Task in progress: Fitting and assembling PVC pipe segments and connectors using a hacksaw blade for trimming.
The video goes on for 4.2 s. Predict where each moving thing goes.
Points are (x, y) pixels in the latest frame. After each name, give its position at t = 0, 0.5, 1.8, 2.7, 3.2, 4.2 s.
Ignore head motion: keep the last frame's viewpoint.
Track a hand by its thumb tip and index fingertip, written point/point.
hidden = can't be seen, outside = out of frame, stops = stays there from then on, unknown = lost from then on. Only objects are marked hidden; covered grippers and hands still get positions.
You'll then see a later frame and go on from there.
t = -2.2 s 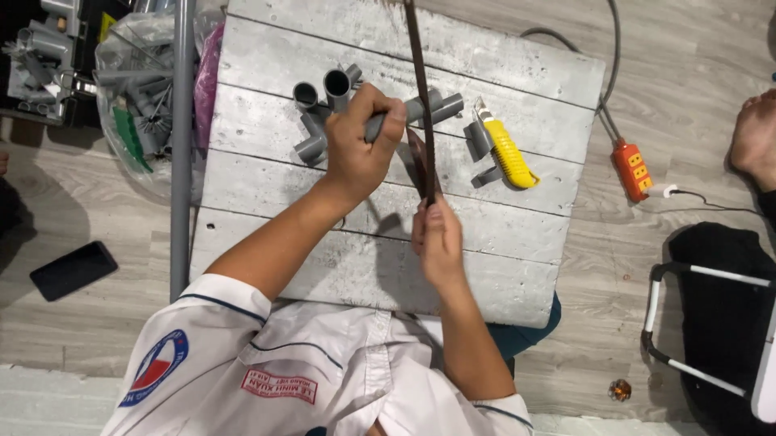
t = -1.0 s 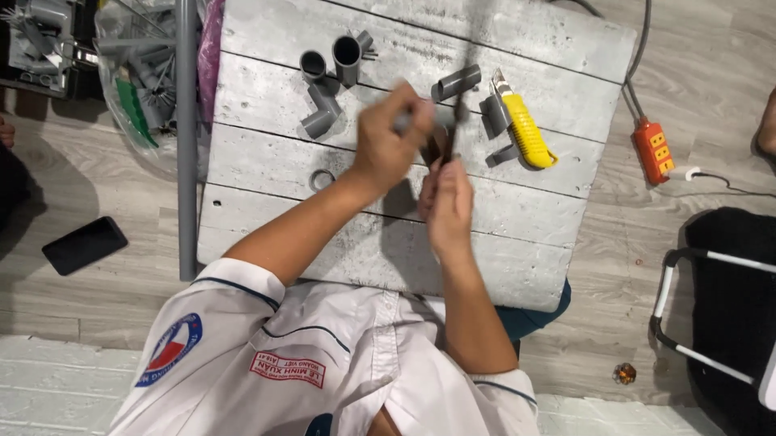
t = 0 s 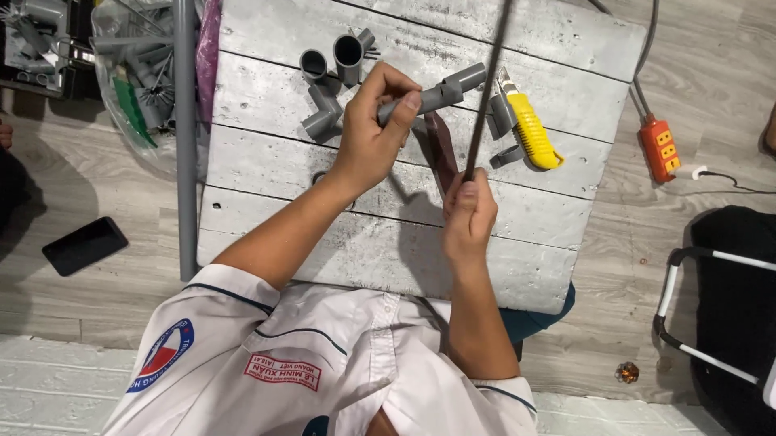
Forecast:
short gray PVC pipe: (418, 103) (414, 103) (461, 122) (411, 105) (422, 95) (431, 125)
hacksaw blade: (486, 97) (428, 90) (483, 65) (441, 89) (443, 99) (443, 96)
left hand: (417, 94)/(415, 98) (404, 88)/(404, 100) (466, 128)/(460, 109) (439, 105)/(419, 117) (431, 96)/(419, 102) (438, 133)/(426, 136)
right hand: (470, 183)/(453, 199) (447, 188)/(437, 202) (485, 143)/(477, 169) (462, 171)/(451, 184) (464, 184)/(459, 203) (462, 173)/(451, 191)

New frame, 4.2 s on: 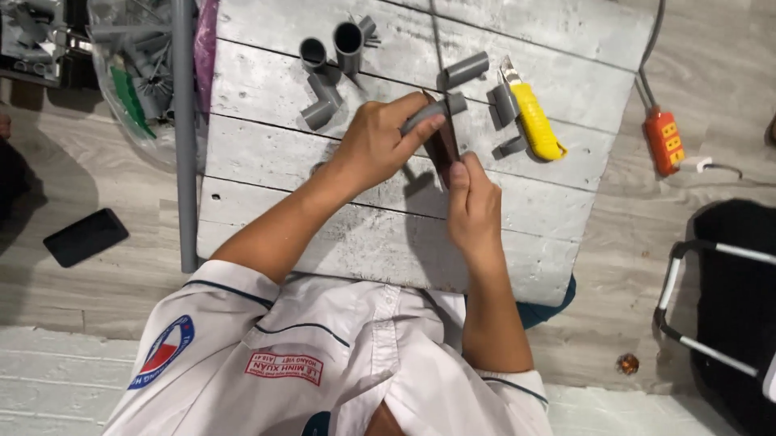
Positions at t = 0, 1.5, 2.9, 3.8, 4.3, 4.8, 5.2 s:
short gray PVC pipe: (432, 114) (429, 121) (417, 108) (442, 119) (410, 73) (436, 107) (434, 102)
hacksaw blade: (444, 85) (437, 99) (432, 104) (451, 86) (429, 77) (450, 82) (450, 80)
left hand: (439, 122)/(427, 126) (432, 120)/(425, 141) (422, 107)/(406, 130) (449, 130)/(431, 121) (418, 75)/(404, 96) (440, 106)/(427, 132) (444, 109)/(429, 119)
right hand: (463, 164)/(451, 182) (459, 174)/(449, 186) (445, 182)/(451, 180) (464, 164)/(463, 169) (458, 177)/(456, 183) (465, 167)/(462, 173) (457, 160)/(455, 167)

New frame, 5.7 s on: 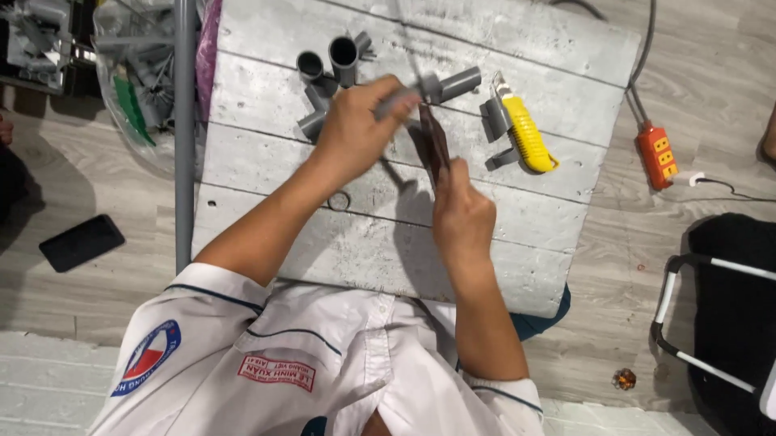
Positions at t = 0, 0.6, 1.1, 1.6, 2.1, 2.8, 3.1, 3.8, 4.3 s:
short gray PVC pipe: (405, 97) (431, 146) (429, 146) (419, 142) (408, 120) (403, 131) (401, 139) (404, 131) (402, 152)
hacksaw blade: (422, 97) (428, 95) (496, 88) (448, 99) (443, 94) (430, 92) stops
folded reddish-brown sandpaper: (436, 157) (436, 157) (436, 157) (436, 157) (438, 154) (419, 91) (414, 103) (437, 119) (409, 128)
left hand: (415, 95)/(403, 117) (428, 135)/(431, 151) (432, 148)/(434, 159) (428, 152)/(429, 128) (404, 124)/(417, 115) (394, 122)/(409, 109) (398, 123)/(411, 116) (395, 116)/(413, 123) (404, 133)/(420, 131)
right hand: (444, 174)/(449, 173) (451, 185)/(448, 180) (492, 172)/(485, 165) (473, 176)/(484, 168) (429, 182)/(456, 162) (433, 120)/(446, 115) (414, 131)/(421, 124) (446, 147)/(461, 136) (427, 145)/(447, 130)

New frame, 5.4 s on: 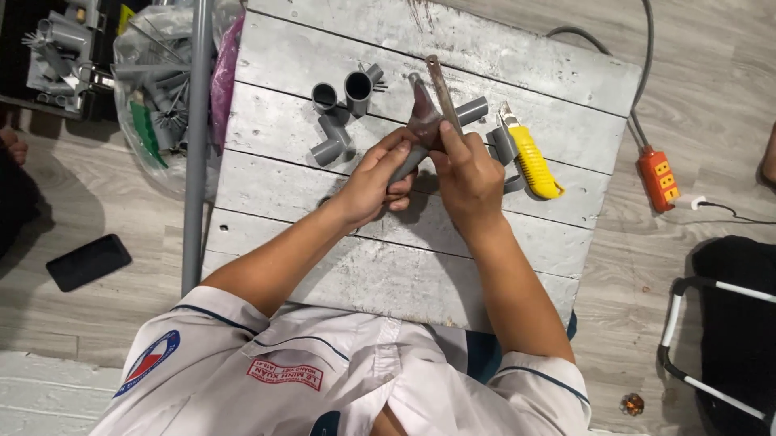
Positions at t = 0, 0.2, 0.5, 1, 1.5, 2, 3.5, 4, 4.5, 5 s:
short gray PVC pipe: (411, 160) (412, 165) (408, 165) (407, 161) (414, 148) (417, 148) (407, 159) (406, 163) (428, 167) (160, 125)
folded reddish-brown sandpaper: (426, 119) (423, 127) (416, 126) (419, 130) (441, 118) (449, 116) (418, 129) (415, 135) (546, 107) (627, 229)
left hand: (407, 143)/(424, 141) (411, 144)/(429, 132) (409, 152)/(428, 132) (405, 154)/(416, 128) (416, 162)/(418, 141) (414, 159)/(414, 142) (401, 146)/(417, 136) (405, 150)/(424, 137) (425, 178)/(428, 164) (200, 133)/(176, 130)
right hand: (438, 153)/(443, 123) (439, 161)/(438, 136) (430, 163)/(432, 139) (436, 157)/(441, 133) (449, 151)/(461, 122) (452, 151)/(469, 120) (429, 161)/(435, 136) (427, 165)/(432, 138) (544, 126)/(564, 107) (615, 220)/(614, 215)

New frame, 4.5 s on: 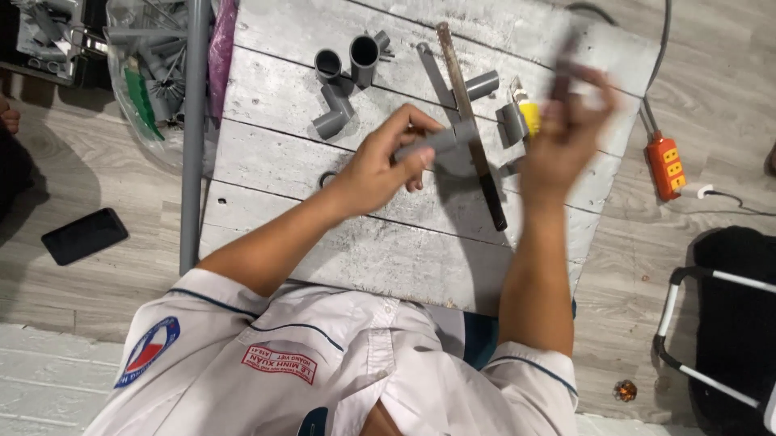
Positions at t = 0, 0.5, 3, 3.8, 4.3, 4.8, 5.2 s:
short gray PVC pipe: (434, 142) (151, 87) hidden (206, 106) (211, 106) stops
folded reddish-brown sandpaper: (564, 75) (633, 214) (605, 188) (616, 182) (624, 180) stops
small white plank table: (424, 143) (424, 143) (425, 134) (400, 149) (408, 148) (413, 146) (408, 151)
left hand: (430, 153)/(433, 138) (194, 98)/(168, 94) unknown
right hand: (557, 101)/(579, 79) (621, 206)/(620, 201) (596, 196)/(606, 174) (594, 192)/(588, 190) (602, 194)/(594, 191) (601, 194)/(601, 191) (599, 192)/(593, 191)

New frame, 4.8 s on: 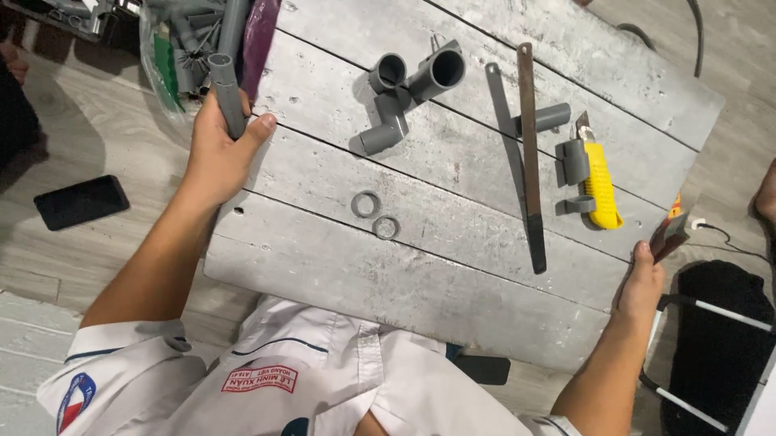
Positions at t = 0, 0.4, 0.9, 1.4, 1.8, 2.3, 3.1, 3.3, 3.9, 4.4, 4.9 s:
short gray PVC pipe: (228, 97) (233, 102) (224, 97) (222, 63) hidden hidden hidden (234, 58) (478, 175) (505, 159) (503, 164)
folded reddish-brown sandpaper: (668, 236) (670, 242) (663, 235) (665, 239) (665, 231) (669, 228) (659, 235) (659, 236) (775, 199) (532, 171) (520, 160)
small white plank table: (461, 177) (457, 184) (461, 174) (460, 177) (462, 165) (462, 165) (457, 173) (462, 168) (479, 173) stops
left hand: (270, 119)/(247, 116) (273, 119)/(248, 122) (271, 116)/(247, 113) (249, 86)/(255, 84) (278, 63)/(269, 38) (258, 56)/(264, 22) (260, 53)/(226, 18) (266, 76)/(257, 62) (460, 195)/(481, 164) (494, 159)/(523, 149) (486, 166)/(513, 156)
right hand: (643, 248)/(637, 242) (644, 248)/(633, 243) (640, 245)/(628, 242) (643, 247)/(629, 245) (643, 232)/(634, 239) (642, 233)/(635, 241) (632, 240)/(622, 247) (631, 240)/(624, 251) (766, 244)/(747, 207) (537, 201)/(547, 173) (517, 178)/(532, 155)

